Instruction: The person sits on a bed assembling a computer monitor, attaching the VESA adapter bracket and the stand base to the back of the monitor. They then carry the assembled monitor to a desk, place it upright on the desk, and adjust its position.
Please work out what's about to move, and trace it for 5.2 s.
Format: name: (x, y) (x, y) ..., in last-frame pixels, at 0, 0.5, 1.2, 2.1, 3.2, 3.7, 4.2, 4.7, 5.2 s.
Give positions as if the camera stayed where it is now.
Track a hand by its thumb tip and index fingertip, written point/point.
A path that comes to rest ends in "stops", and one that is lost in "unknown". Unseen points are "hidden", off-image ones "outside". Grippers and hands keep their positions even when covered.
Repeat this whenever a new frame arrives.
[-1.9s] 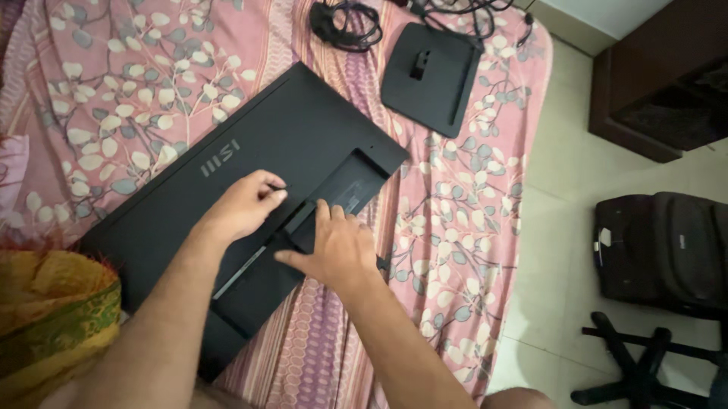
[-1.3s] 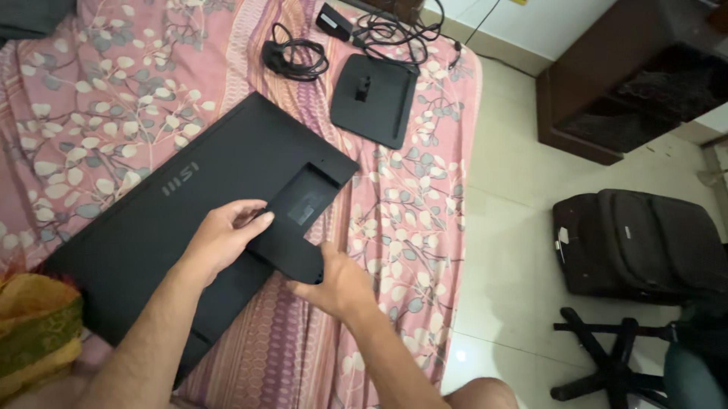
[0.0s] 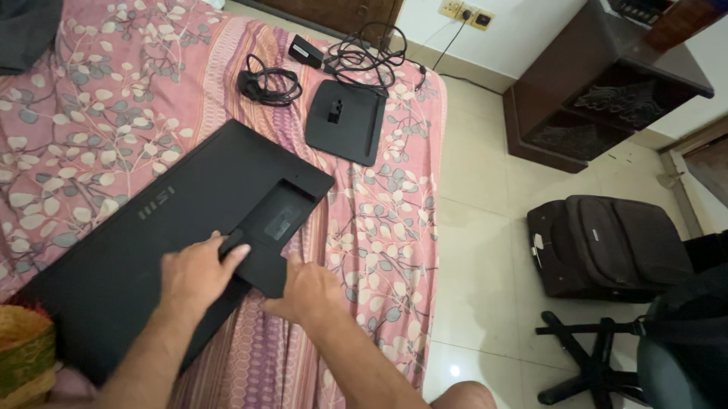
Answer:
black monitor stand base: (345, 122) (345, 122) (345, 122) (345, 122) (332, 157) (309, 153) (311, 258) (300, 286) (295, 253)
left hand: (243, 248)/(222, 238) (235, 249)/(224, 241) (282, 272)/(251, 231) (276, 243)/(254, 204) (261, 195)/(247, 194) (232, 169)/(253, 175) (219, 226)/(233, 219) (248, 205)/(247, 205) (209, 186)/(235, 203)
right hand: (267, 305)/(299, 264) (257, 312)/(292, 260) (333, 217)/(353, 206) (348, 166)/(370, 164) (380, 186)/(367, 189) (378, 221)/(365, 213) (397, 271)/(410, 236) (347, 252)/(383, 218) (347, 225)/(370, 205)

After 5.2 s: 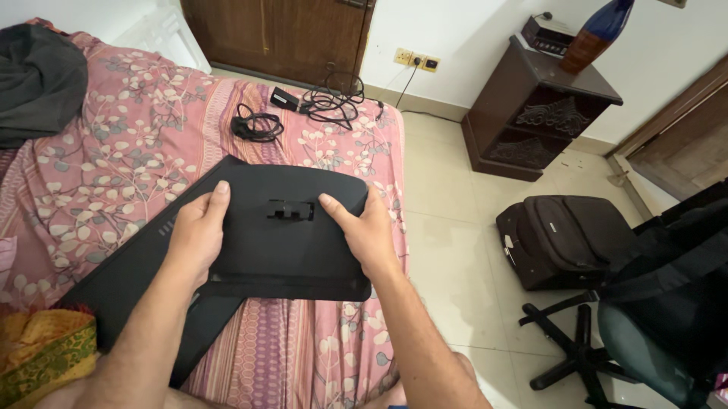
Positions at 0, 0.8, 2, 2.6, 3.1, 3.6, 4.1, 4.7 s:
black monitor stand base: (289, 231) (301, 235) (305, 217) (303, 223) (304, 227) (291, 228) (322, 234) (343, 231)
left hand: (223, 185)/(241, 203) (241, 188)/(260, 204) (236, 172)/(252, 194) (236, 178)/(250, 206) (237, 187)/(247, 216) (221, 189)/(233, 205) (280, 201)/(270, 197) (309, 208)/(300, 207)
right hand: (324, 198)/(341, 189) (358, 206)/(352, 183) (371, 203)/(366, 191) (371, 207)/(363, 197) (350, 205)/(381, 173) (329, 204)/(351, 171) (359, 216)/(378, 192) (368, 222)/(392, 203)

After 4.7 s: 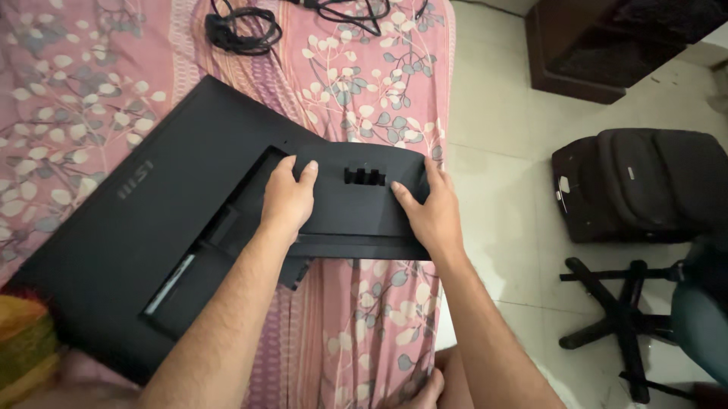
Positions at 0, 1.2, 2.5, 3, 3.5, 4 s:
black monitor stand base: (359, 200) (339, 193) (359, 178) stops
left hand: (313, 164)/(302, 158) (298, 168)/(288, 161) (338, 166)/(331, 141) (318, 152)/(307, 118) (255, 170)/(243, 147) (203, 195)/(188, 174)
right hand: (395, 186)/(431, 157) (369, 179)/(398, 151) (382, 168)/(391, 145) (381, 169)/(395, 141) (358, 216)/(378, 183) (286, 247)/(304, 201)

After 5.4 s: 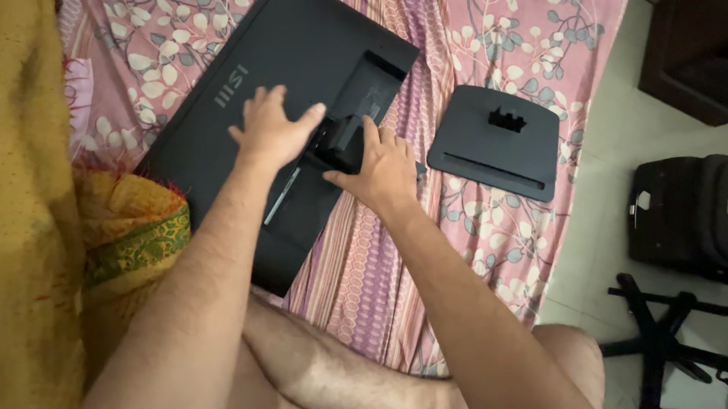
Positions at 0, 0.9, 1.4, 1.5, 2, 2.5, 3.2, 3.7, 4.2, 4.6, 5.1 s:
black MSI monitor: (279, 131) (278, 142) (284, 141) (285, 141) (298, 111) (384, 88) (403, 127) (406, 147) (445, 167) (465, 136) (506, 180)
left hand: (321, 111)/(278, 86) (274, 94)/(204, 64) (263, 86)/(212, 85) (261, 83)/(210, 91) (264, 35)/(227, 33) (372, 15)/(303, 10) (431, 106)/(314, 21) (440, 128)/(379, 102) (484, 127)/(437, 83) (572, 90)/(523, 55) (616, 32)/(543, 0)
right hand: (328, 180)/(371, 115) (306, 154)/(339, 93) (330, 163)/(336, 135) (331, 163)/(333, 139) (356, 156)/(365, 117) (481, 151)/(494, 95) (440, 216)/(483, 116) (428, 242)/(462, 151) (432, 260)/(462, 212) (428, 239)/(411, 209) (611, 303)/(543, 274)

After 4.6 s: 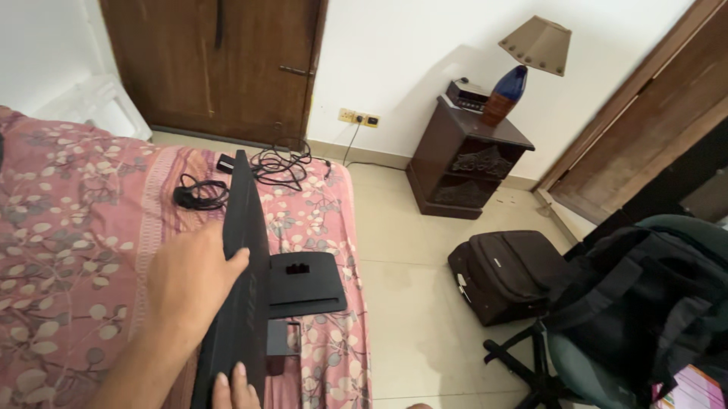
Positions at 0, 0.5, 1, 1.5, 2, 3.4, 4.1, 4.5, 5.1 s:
black MSI monitor: (241, 290) (262, 304) (301, 319) (279, 310) (272, 307) (276, 302) (307, 191) (302, 192) (294, 202)
left hand: (245, 251)/(216, 244) (254, 224)/(226, 219) (281, 225)/(268, 227) (287, 225)/(257, 229) (280, 255)/(256, 243) (270, 280)/(255, 248) (317, 178)/(287, 147) (308, 174)/(282, 146) (294, 184)/(273, 159)
right hand: (233, 370)/(230, 358) (309, 345)/(302, 352) (335, 333)/(339, 279) (281, 269)/(312, 264) (287, 269)/(306, 261) (303, 281)/(303, 257) (343, 176)/(341, 152) (333, 173)/(334, 154) (320, 183)/(314, 163)

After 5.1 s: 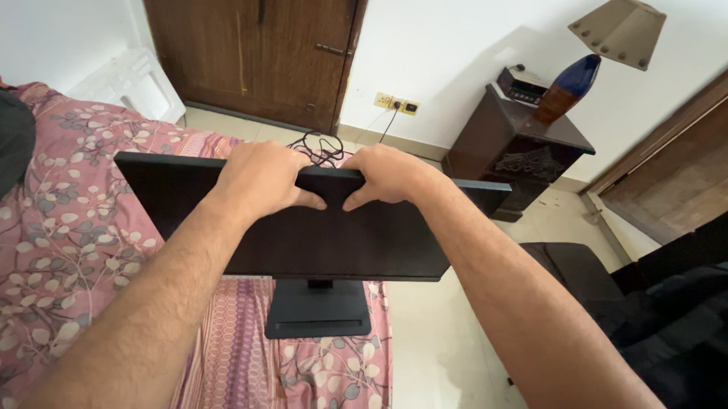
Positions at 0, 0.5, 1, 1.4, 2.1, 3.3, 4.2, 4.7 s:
black MSI monitor: (318, 229) (318, 231) (318, 236) (318, 243) (313, 247) (304, 238) (218, 297) (202, 300)
black monitor stand base: (320, 304) (320, 304) (320, 304) (320, 304) (320, 304) (320, 308) (307, 349) (295, 366)
left hand: (321, 211)/(298, 178) (317, 215)/(296, 182) (316, 219)/(294, 189) (317, 227)/(298, 198) (315, 234)/(304, 198) (216, 191)/(119, 172) (202, 225)/(200, 211) (206, 226)/(203, 198)
right hand: (351, 209)/(345, 182) (348, 212)/(344, 189) (346, 217)/(339, 191) (344, 226)/(338, 200) (334, 232)/(335, 193) (413, 245)/(425, 232) (244, 388)/(266, 332) (261, 313)/(292, 282)

